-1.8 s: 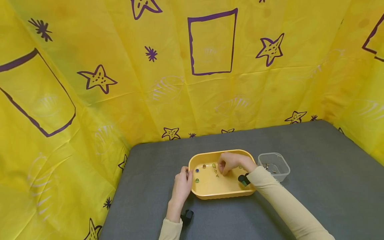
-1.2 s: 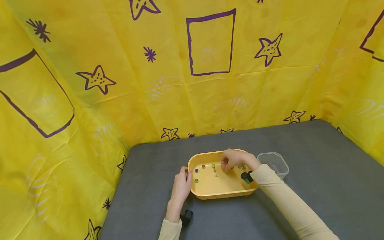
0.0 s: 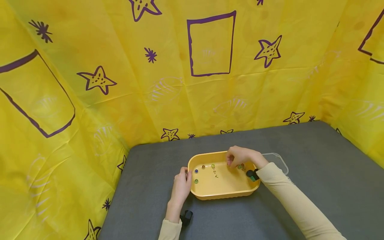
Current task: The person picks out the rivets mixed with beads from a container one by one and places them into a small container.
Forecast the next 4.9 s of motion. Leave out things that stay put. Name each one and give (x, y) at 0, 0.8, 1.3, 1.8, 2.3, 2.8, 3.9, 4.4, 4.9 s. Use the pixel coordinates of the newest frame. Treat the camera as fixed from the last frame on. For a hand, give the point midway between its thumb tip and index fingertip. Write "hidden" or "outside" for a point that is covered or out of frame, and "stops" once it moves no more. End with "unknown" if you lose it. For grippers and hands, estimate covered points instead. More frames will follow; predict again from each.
small metal rivet: (228, 166) (232, 165) (235, 163) (238, 162) (242, 160) (246, 159) (253, 159) (256, 160) (259, 161)
right hand: (230, 168) (234, 166) (237, 164) (240, 164) (243, 163) (247, 162) (254, 161) (258, 160) (261, 161)

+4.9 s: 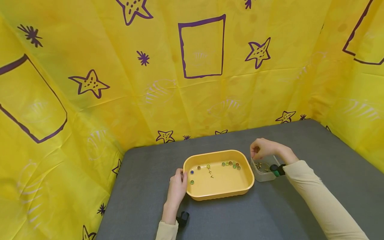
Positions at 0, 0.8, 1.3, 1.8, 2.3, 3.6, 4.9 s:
small metal rivet: (253, 159) (255, 159) (258, 160) (260, 163) (261, 163) hidden hidden
right hand: (254, 160) (257, 161) (260, 161) (261, 162) (262, 163) (256, 160) (235, 161)

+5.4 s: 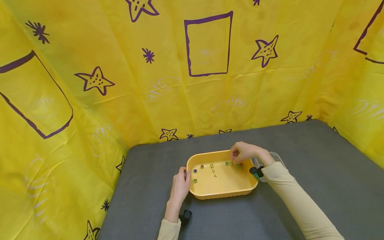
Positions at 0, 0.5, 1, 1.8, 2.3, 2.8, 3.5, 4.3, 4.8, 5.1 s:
right hand: (233, 164) (226, 166) (222, 169) (216, 175) (214, 176) (212, 178) (213, 179) (213, 178) (215, 175) (217, 173)

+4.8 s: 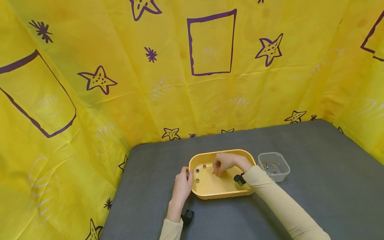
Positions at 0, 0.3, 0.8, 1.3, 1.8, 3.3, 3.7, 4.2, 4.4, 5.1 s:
small metal rivet: (217, 174) (218, 172) (222, 169) (226, 166) (230, 164) (242, 160) (245, 159) (249, 158) (251, 158) (255, 158)
right hand: (217, 175) (219, 173) (223, 170) (227, 168) (232, 165) (243, 161) (246, 160) (250, 160) (252, 160) (257, 159)

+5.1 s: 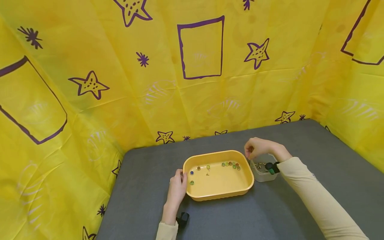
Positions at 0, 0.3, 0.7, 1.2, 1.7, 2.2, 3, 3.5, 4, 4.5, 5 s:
small metal rivet: (247, 158) (250, 158) (252, 159) (256, 159) (258, 160) hidden hidden hidden hidden hidden hidden
right hand: (249, 159) (252, 159) (255, 161) (257, 161) (259, 161) (259, 162) (256, 161) (249, 160) (243, 160) (238, 160) (232, 162)

